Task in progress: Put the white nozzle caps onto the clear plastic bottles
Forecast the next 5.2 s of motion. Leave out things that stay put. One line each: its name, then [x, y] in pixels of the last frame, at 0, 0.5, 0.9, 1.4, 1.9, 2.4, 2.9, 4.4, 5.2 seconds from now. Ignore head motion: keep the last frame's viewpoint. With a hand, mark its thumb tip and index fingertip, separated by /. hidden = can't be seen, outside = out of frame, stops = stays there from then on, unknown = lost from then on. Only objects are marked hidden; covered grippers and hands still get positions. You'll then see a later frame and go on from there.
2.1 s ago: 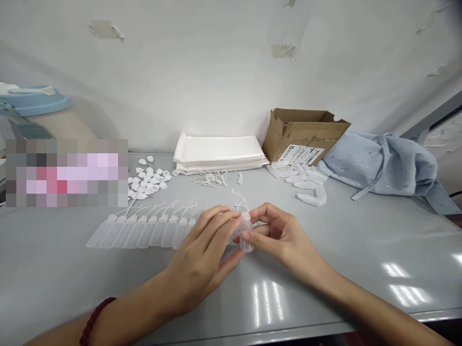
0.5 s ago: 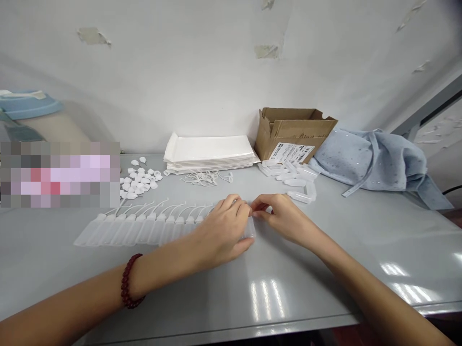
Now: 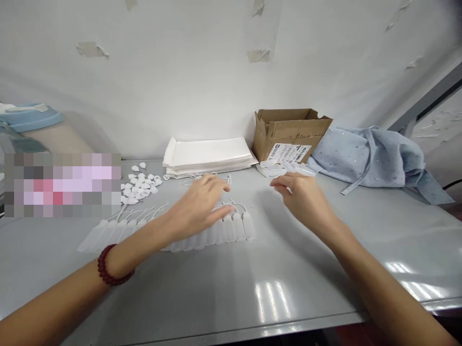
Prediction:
clear plastic bottle: [293, 196] [291, 195] [281, 190] [218, 243] [222, 237] [223, 242] [225, 237] [232, 228] [260, 223]
white nozzle cap with strap: hidden hidden [215, 172] [206, 222] [214, 223] [220, 226] [216, 226] [227, 205] [257, 205]
left hand: [234, 209]/[230, 196] [229, 185]/[231, 190] [208, 178]/[217, 180] [197, 220]/[205, 222] [203, 228]/[210, 227] [211, 230]/[218, 229] [212, 228]/[216, 229] [232, 244]/[226, 213] [265, 234]/[257, 222]
right hand: [283, 189]/[270, 189] [302, 197]/[295, 196] [285, 195]/[278, 197] [214, 245]/[213, 229] [220, 242]/[212, 219] [220, 244]/[213, 224] [219, 245]/[216, 222] [226, 217]/[227, 218] [260, 208]/[269, 222]

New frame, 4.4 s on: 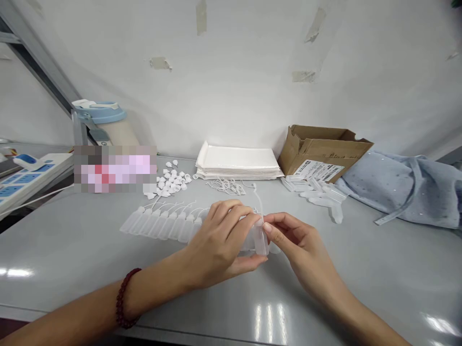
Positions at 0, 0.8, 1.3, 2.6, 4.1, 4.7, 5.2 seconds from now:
clear plastic bottle: [261, 237] [287, 237] stops
white nozzle cap with strap: [259, 213] [283, 219] [279, 219] stops
clear plastic bottle: [336, 212] [336, 212] [336, 212] [337, 212] [261, 238] [260, 242] [257, 250]
white nozzle cap with strap: hidden hidden hidden hidden [239, 233] [240, 241] [239, 244]
left hand: [265, 253]/[263, 222] [292, 250]/[284, 236] [285, 252]/[284, 231] [254, 183]/[253, 189] [245, 231]/[242, 231] [239, 235]/[248, 240] [239, 248]/[250, 244]
right hand: [263, 225]/[260, 227] [289, 223]/[297, 238] [290, 230]/[292, 237] [348, 207]/[332, 206] [265, 241]/[254, 229] [267, 244]/[257, 233] [263, 254]/[253, 244]

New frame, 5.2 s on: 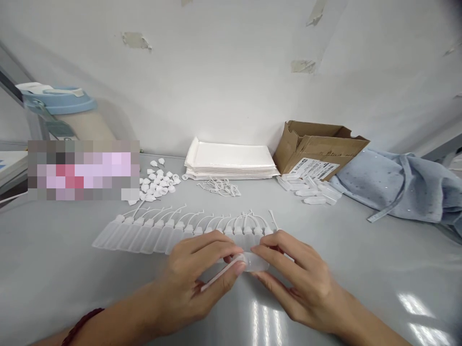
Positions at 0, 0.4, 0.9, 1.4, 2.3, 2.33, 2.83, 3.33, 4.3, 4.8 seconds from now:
clear plastic bottle: [256, 261] [261, 261] [278, 233] [302, 227] [306, 244] [304, 246] [298, 250] stops
white nozzle cap with strap: [237, 259] [240, 249] [263, 211] [293, 207] hidden hidden hidden hidden [287, 229] [287, 229]
left hand: [237, 264]/[250, 259] [246, 265]/[256, 255] [248, 270]/[258, 268] [295, 243]/[309, 217] [306, 260]/[309, 241] [305, 262]/[307, 242] [301, 265]/[295, 244] [298, 265]/[292, 246] [243, 189]/[244, 194] [242, 182]/[245, 183]
right hand: [263, 268]/[252, 256] [259, 267]/[252, 248] [270, 237]/[274, 226] [288, 219]/[293, 219] [303, 232]/[301, 237] [305, 234]/[301, 238] [309, 232]/[302, 236] [301, 235]/[297, 239] [331, 203]/[312, 193] [321, 209]/[308, 201]

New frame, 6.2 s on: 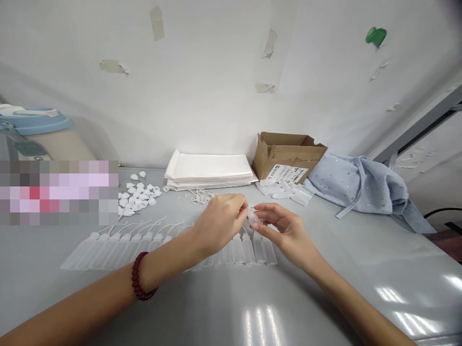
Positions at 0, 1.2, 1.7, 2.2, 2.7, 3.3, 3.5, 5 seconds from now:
clear plastic bottle: [254, 218] [268, 210] [267, 221] [286, 253] [281, 254] [280, 250] [276, 249] [276, 249]
white nozzle cap with strap: [249, 210] [266, 200] [265, 205] [276, 230] [273, 229] [270, 229] stops
left hand: [242, 207]/[245, 215] [259, 221]/[272, 202] [268, 234]/[273, 211] [287, 270]/[286, 246] [281, 265]/[280, 249] [282, 262]/[277, 246] [263, 205]/[263, 202] [242, 191]/[244, 195]
right hand: [253, 224]/[253, 210] [266, 209]/[270, 207] [268, 207]/[270, 214] [281, 211]/[291, 244] [276, 218]/[283, 246] [275, 222]/[286, 246] [279, 215]/[283, 237] [284, 204]/[275, 195]

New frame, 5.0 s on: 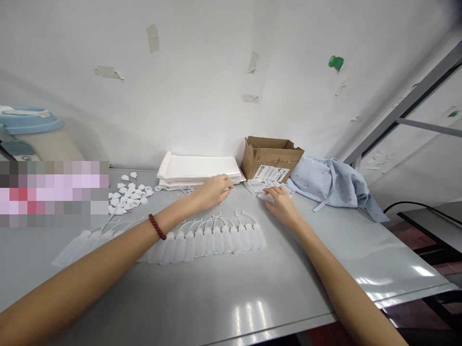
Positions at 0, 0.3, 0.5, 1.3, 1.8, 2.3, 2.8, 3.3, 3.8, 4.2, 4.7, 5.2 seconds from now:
clear plastic bottle: [265, 196] [259, 197] [259, 200] [244, 208] [240, 210] [244, 208] [258, 215] [276, 225] [275, 233] [273, 235] [269, 229] [266, 233]
white nozzle cap with strap: [228, 188] [221, 186] [234, 200] [238, 212] [240, 211] [245, 209] [257, 202] [266, 210] hidden hidden hidden [260, 221]
left hand: [230, 189]/[233, 192] [223, 183]/[223, 191] [235, 194]/[235, 207] [239, 209]/[234, 228] [240, 206]/[244, 211] [242, 208]/[246, 215] [262, 229]/[265, 207] [277, 240]/[275, 219] [277, 248]/[269, 231] [275, 247]/[268, 235] [274, 231]/[262, 223] [197, 189]/[200, 192]
right hand: [268, 200]/[260, 193] [262, 201]/[254, 193] [258, 201]/[251, 193] [248, 214]/[241, 204] [244, 219]/[238, 207] [243, 218]/[248, 208] [252, 208]/[260, 208] [277, 211]/[275, 222] [275, 219]/[274, 230] [271, 221]/[270, 232] [271, 219]/[272, 230] [280, 195]/[276, 188]

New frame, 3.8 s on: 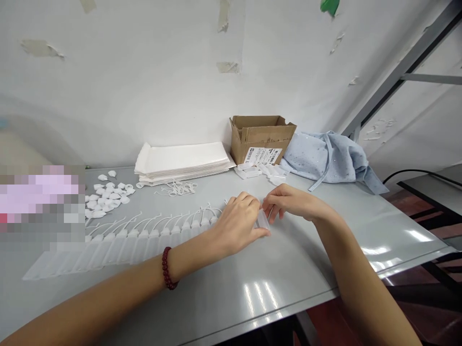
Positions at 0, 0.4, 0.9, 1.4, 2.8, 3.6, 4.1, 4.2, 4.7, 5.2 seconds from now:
clear plastic bottle: [263, 220] [261, 223] [256, 217] [253, 222] stops
clear plastic bottle: hidden hidden hidden [277, 176] [270, 184] [243, 190] [238, 191] [240, 191] [245, 195] [244, 195]
white nozzle cap with strap: hidden hidden hidden hidden [196, 165] [229, 185] [234, 183] [235, 182] [244, 184] [246, 184]
left hand: [270, 234]/[261, 217] [267, 233]/[259, 221] [265, 218]/[252, 210] [179, 182]/[183, 185] [198, 161]/[200, 164] [237, 183]/[240, 190] [235, 182]/[237, 194] [235, 182]/[240, 188] [236, 191]/[249, 188] [243, 207]/[254, 184]
right hand: [266, 204]/[265, 216] [262, 207]/[261, 219] [263, 205]/[263, 216] [272, 178]/[268, 171] [264, 186]/[263, 181] [241, 195]/[238, 185] [237, 199]/[237, 185] [237, 197]/[240, 186] [242, 191]/[248, 185] [242, 193]/[247, 187]

